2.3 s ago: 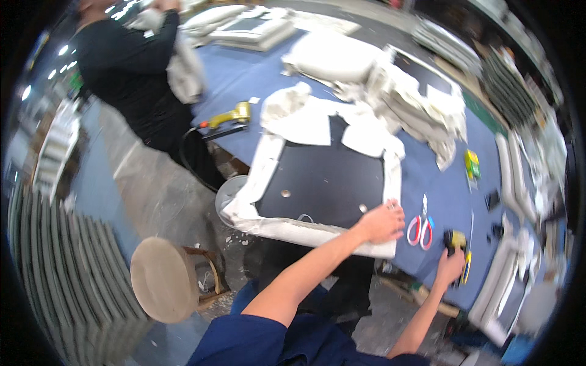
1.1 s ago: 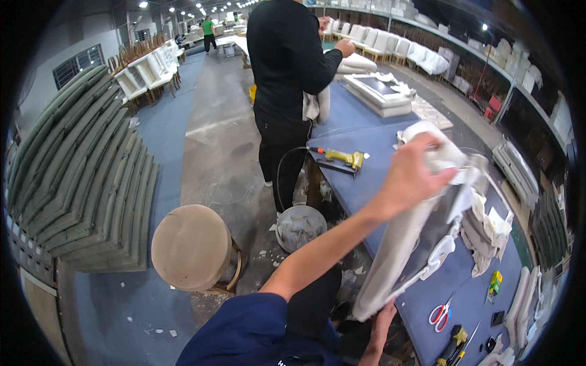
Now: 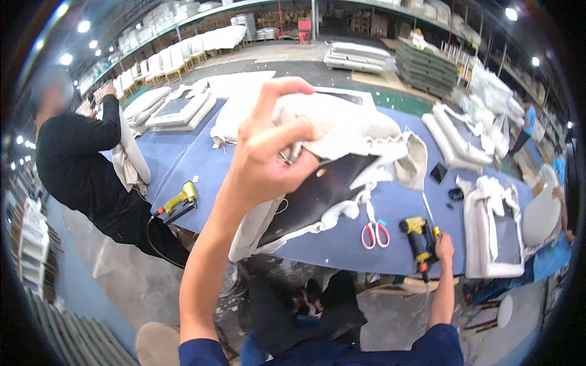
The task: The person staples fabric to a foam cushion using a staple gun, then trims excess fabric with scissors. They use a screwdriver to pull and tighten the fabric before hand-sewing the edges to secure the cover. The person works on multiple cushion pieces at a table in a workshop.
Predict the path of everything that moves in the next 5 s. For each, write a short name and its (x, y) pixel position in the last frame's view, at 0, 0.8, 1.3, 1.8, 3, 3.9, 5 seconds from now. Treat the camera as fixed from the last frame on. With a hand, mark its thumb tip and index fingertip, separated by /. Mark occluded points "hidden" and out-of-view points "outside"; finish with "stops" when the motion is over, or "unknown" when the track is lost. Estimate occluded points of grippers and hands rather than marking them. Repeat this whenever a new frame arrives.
beige fabric-covered seat cushion with black base: (325, 174) (307, 169) (305, 181) (312, 185) (310, 177) (315, 185) (321, 184)
long yellow-handled screwdriver: (434, 225) (452, 221) (387, 215) (403, 215) (412, 225) (331, 215) (298, 206)
left hand: (302, 148)/(315, 132) (297, 149)/(276, 110) (291, 162)/(288, 160) (288, 178)/(282, 174) (294, 171)/(295, 111) (276, 151)/(276, 113) (268, 153)/(259, 114)
right hand: (436, 237)/(440, 237) (449, 245)/(449, 240) (407, 253)/(419, 227) (426, 252)/(437, 230) (436, 272)/(451, 239) (339, 238)/(345, 231) (318, 220)/(307, 242)

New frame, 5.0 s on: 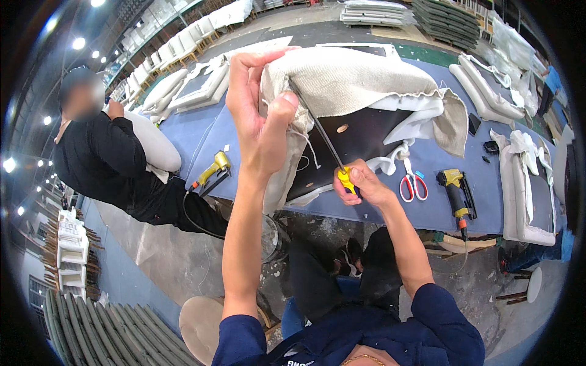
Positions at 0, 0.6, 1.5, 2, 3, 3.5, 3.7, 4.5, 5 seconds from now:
beige fabric-covered seat cushion with black base: (353, 124) (358, 124) (358, 124) (374, 125) (357, 120) (358, 126) (354, 128) (338, 168) (331, 168)
long yellow-handled screwdriver: (332, 154) (332, 155) (348, 162) (326, 180) (407, 178) (403, 148) (418, 152) (462, 187) (502, 216)
left hand: (292, 95)/(277, 59) (288, 91)/(280, 56) (313, 117)/(300, 65) (298, 92)/(274, 39) (295, 48)/(293, 59) (305, 86)/(306, 70) (306, 100)/(307, 79) (337, 175)/(299, 113) (354, 196)/(315, 129)
right hand: (354, 169)/(345, 194) (342, 180)/(339, 192) (339, 187)/(351, 186) (344, 191)/(336, 244) (405, 208)/(396, 191) (428, 182)/(438, 156) (435, 180)/(446, 155) (462, 187)/(472, 164) (499, 227)/(514, 190)

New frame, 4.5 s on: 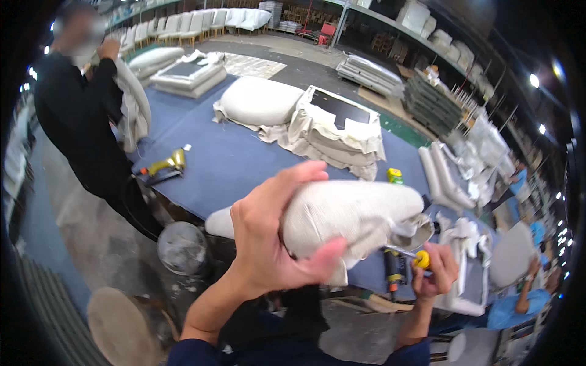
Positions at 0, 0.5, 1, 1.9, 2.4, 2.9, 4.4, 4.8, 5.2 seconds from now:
beige fabric-covered seat cushion with black base: (339, 224) (333, 223) (342, 226) (377, 209) (371, 160) (377, 110) (374, 97) (365, 97) (369, 84)
long yellow-handled screwdriver: (412, 257) (434, 283) (437, 281) (402, 265) (401, 254) (377, 254) (368, 255) stops
left hand: (339, 231)/(316, 160) (347, 252)/(330, 183) (360, 251)/(342, 186) (386, 213)/(386, 164) (359, 112)/(350, 61) (349, 82)/(337, 55) (345, 83)/(337, 87) (347, 72)/(337, 79) (364, 89)/(356, 71)
right hand: (413, 257)/(427, 241) (441, 292)/(459, 267) (443, 291)/(463, 269) (387, 269)/(402, 257) (388, 269)/(391, 266) (367, 269)/(374, 266) (367, 95)/(337, 103) (340, 95)/(330, 93) (355, 115)/(341, 120)

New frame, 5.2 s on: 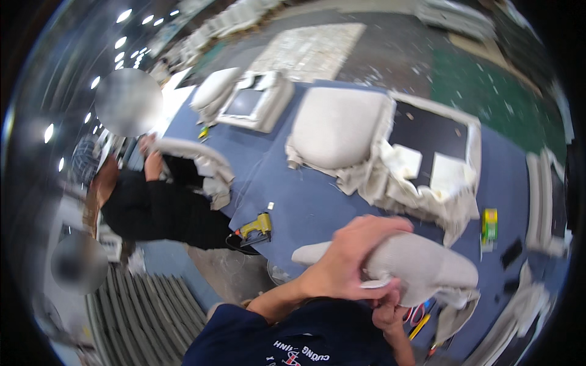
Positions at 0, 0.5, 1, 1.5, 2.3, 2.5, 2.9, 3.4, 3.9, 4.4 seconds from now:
beige fabric-covered seat cushion with black base: (407, 267) (386, 296) (390, 269) (359, 251) (398, 316) (387, 336) (359, 343) (350, 337) (386, 319) (396, 304)
yellow pneumatic staple gun: (438, 346) (438, 346) (438, 346) (438, 346) (438, 346) (438, 346) (438, 346) (438, 346) (438, 346) (443, 327)
small blue tailor's chalk: (428, 302) (428, 302) (428, 302) (428, 302) (486, 332) (512, 344) outside outside (498, 286) hidden
left hand: (393, 278)/(400, 224) (412, 305)/(428, 255) (305, 267)/(296, 229) (262, 239)/(251, 206) (386, 316)/(383, 278) (396, 337)/(395, 309) (385, 361)/(397, 344) (390, 360)/(399, 344) (380, 317)/(396, 272) (378, 294)/(395, 239)
right hand: (383, 291)/(375, 282) (407, 307)/(404, 308) (458, 316)/(457, 316) (443, 300)/(447, 297) (452, 302)/(453, 306) (515, 339)/(503, 341) outside outside (502, 282)/(494, 292) (438, 328)/(457, 315)

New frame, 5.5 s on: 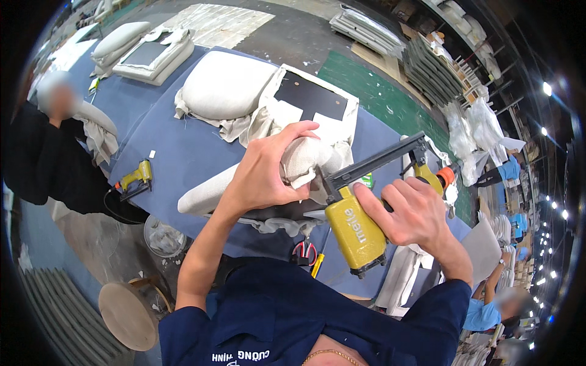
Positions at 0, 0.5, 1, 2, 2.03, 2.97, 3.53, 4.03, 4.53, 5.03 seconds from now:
beige fabric-covered seat cushion with black base: (279, 183) (303, 188) (318, 202) (316, 176) (319, 177) (254, 154) (213, 181) (213, 181) (213, 181) (216, 171)
yellow pneumatic staple gun: (375, 201) (370, 209) (383, 293) (348, 266) stops
wad of white fiber stuffing: hidden hidden hidden (322, 230) (330, 220) (268, 226) (301, 97) (289, 115) (321, 97) (288, 89)
left hand: (303, 180)/(314, 129) (307, 189)/(322, 135) (276, 208)/(284, 141) (284, 116)/(282, 91) (285, 119)/(283, 92) (283, 136)/(287, 107) (300, 136)/(289, 92) (291, 123)/(295, 136) (263, 129)/(278, 121) (247, 201)/(263, 167)
right hand: (377, 209)/(361, 185) (369, 215)/(360, 196) (389, 309)/(379, 282) (320, 233)/(318, 228) (324, 226)/(326, 221) (269, 232)/(272, 234) (310, 120)/(315, 111) (297, 111)/(300, 107) (323, 88)/(319, 94) (283, 87)/(276, 84)

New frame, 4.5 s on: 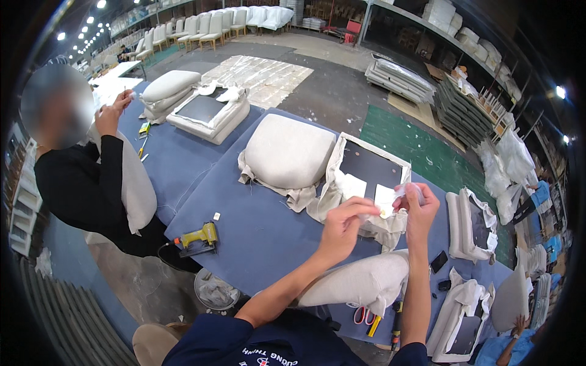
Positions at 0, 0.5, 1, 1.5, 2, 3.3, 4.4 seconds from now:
beige fabric-covered seat cushion with black base: (357, 284) (351, 273) (346, 271) (367, 261) (369, 257) (371, 253) (377, 258)
long yellow-handled screwdriver: (375, 324) (375, 324) (375, 324) (375, 324) (375, 324) (395, 275) (380, 278)
wad of white fiber stuffing: (408, 192) (380, 182) (384, 172) (369, 233) (364, 244) stops
left hand: (364, 222)/(378, 217) (347, 282)/(370, 258) (348, 253)/(368, 243) (353, 206)/(345, 211) (336, 218)/(342, 206) (349, 233)/(349, 226) (343, 233)/(349, 226)
right hand: (409, 183)/(403, 187) (372, 178)/(366, 174) (387, 167)/(380, 160) (366, 234)/(373, 222) (361, 270)/(377, 258) (400, 286)/(406, 295) (385, 290)/(389, 301)

